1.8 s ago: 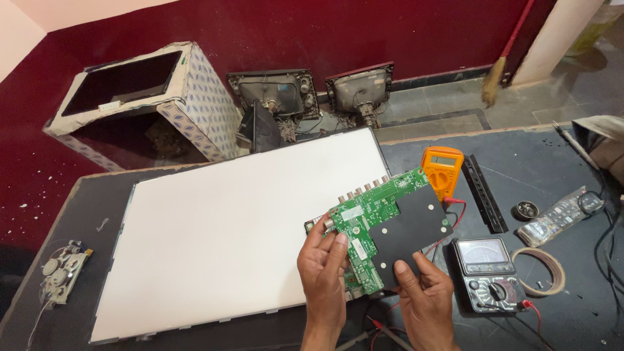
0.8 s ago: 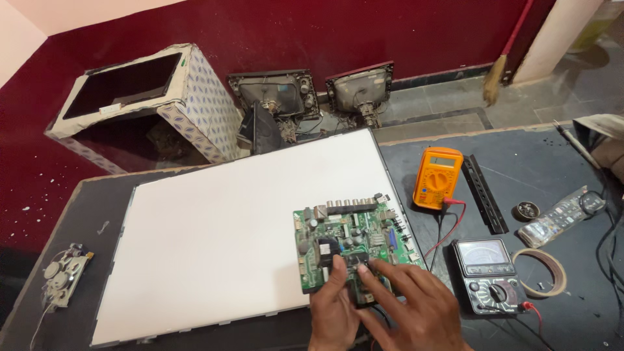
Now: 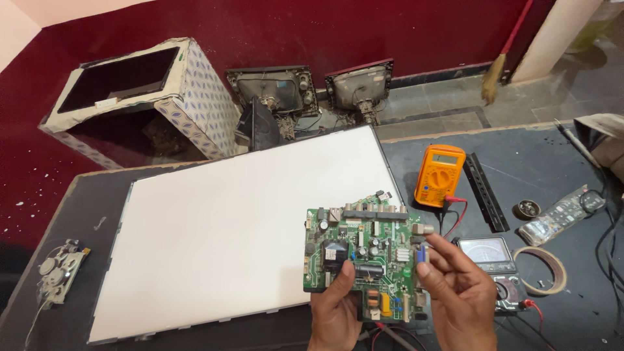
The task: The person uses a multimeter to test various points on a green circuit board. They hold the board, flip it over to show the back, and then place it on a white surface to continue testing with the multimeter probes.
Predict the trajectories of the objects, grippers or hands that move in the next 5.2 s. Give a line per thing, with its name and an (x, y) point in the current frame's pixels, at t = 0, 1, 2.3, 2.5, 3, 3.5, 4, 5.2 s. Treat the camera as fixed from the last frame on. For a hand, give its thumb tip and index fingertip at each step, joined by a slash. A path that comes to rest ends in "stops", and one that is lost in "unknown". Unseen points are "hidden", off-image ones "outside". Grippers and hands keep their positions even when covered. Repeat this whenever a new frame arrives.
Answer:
green circuit board with black backing: (367, 259) (377, 256) (378, 254) (378, 254) (381, 254) (381, 255) (330, 220) (372, 240)
left hand: (345, 263)/(349, 243) (346, 248)/(349, 243) (357, 260)/(346, 228) (356, 257)/(347, 229) (364, 260)/(354, 231) (363, 262)/(355, 234) (302, 237)/(297, 221) (340, 309)/(342, 301)
right hand: (423, 268)/(427, 237) (434, 261)/(439, 231) (436, 253)/(437, 228) (439, 255)/(438, 230) (440, 255)/(440, 230) (439, 255)/(440, 230) (470, 237)/(468, 215) outside/(399, 327)

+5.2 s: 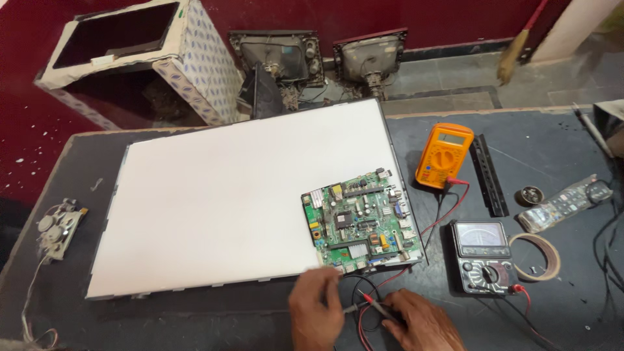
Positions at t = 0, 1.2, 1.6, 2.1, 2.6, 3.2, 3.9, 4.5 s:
gray multimeter probe with red tip: (384, 311) (468, 262) (430, 266) (434, 264) (442, 263) (427, 256) (420, 256) (413, 251)
gray multimeter probe with black tip: (348, 310) (321, 274) (324, 234) (324, 227) (334, 223) (342, 220) (347, 220) (348, 222)
left hand: (332, 281)/(334, 274) (325, 278)/(330, 262) (345, 242)/(340, 237) (349, 240)/(350, 237) (358, 240)/(358, 238) (363, 247)/(360, 242) (365, 246)/(361, 241) (360, 246)/(359, 246)
right hand: (389, 325)/(388, 302) (457, 257)/(442, 235) (410, 253)/(412, 242) (412, 248)/(410, 241) (418, 248)/(414, 244) (404, 239)/(401, 245) (396, 242)/(394, 245) (393, 250)/(392, 246)

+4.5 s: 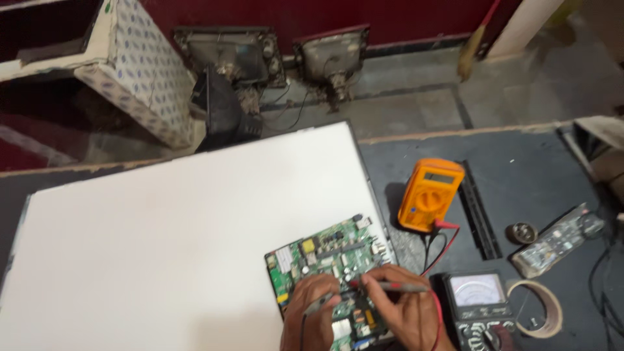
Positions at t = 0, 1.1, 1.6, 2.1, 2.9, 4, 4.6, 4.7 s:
gray multimeter probe with red tip: (392, 286) (395, 285) (394, 306) (368, 328) (367, 307) (290, 265) (303, 249) (303, 248)
gray multimeter probe with black tip: (320, 302) (322, 298) (326, 323) (343, 321) (385, 329) (414, 253) (401, 241) (402, 241)
left hand: (334, 294)/(333, 294) (340, 292)/(338, 283) (336, 307)/(334, 299) (369, 320)/(372, 297) (387, 326)/(396, 298) (292, 266)/(303, 260) (295, 244)/(305, 243) (295, 242)/(306, 240)
right hand: (371, 288)/(369, 284) (371, 281)/(371, 279) (382, 294)/(378, 270) (373, 314)/(374, 304) (391, 341)/(379, 321) (412, 249)/(406, 246) (379, 239)/(378, 239) (380, 238)/(378, 239)

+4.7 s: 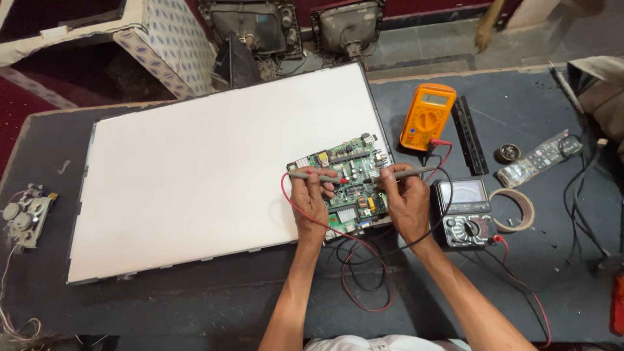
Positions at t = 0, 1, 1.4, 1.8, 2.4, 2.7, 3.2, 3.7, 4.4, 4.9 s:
gray multimeter probe with red tip: (318, 177) (326, 174) (330, 178) (329, 186) (331, 194) (332, 195) (331, 190) stops
gray multimeter probe with black tip: (405, 174) (413, 176) (421, 180) (424, 180) (410, 185) (410, 186) (402, 180) stops
left hand: (311, 172)/(320, 171) (338, 171)/(337, 167) (341, 175)/(340, 170) (339, 181)/(342, 182) (342, 190)/(345, 192) (342, 191)/(343, 193) (341, 187)/(344, 188) stops
right hand: (385, 170)/(384, 173) (394, 170)/(392, 175) (400, 173)/(398, 176) (402, 175)/(399, 178) (389, 181)/(391, 189) (389, 182)/(390, 189) (385, 179)/(387, 184) (385, 175)/(386, 181) stops

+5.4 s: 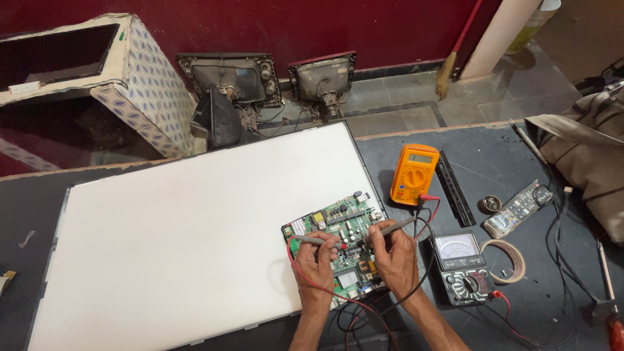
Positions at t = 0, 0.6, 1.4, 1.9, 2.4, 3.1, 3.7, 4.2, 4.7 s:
gray multimeter probe with red tip: (320, 242) (320, 241) (319, 241) (334, 240) (331, 238) stops
gray multimeter probe with black tip: (389, 229) (389, 229) (402, 234) (404, 246) (400, 247) (394, 244) (406, 246) stops
left hand: (330, 238)/(333, 238) (330, 237)/(334, 238) (327, 235)/(331, 238) (348, 236)/(346, 234) (343, 234)/(342, 230) stops
right hand: (372, 226)/(373, 233) (373, 227)/(373, 233) (381, 227)/(377, 234) (384, 236)/(383, 240) (381, 236)/(379, 239) (377, 235)/(375, 237) (390, 236)/(388, 236) (389, 235)/(383, 238) (388, 236)/(383, 240)

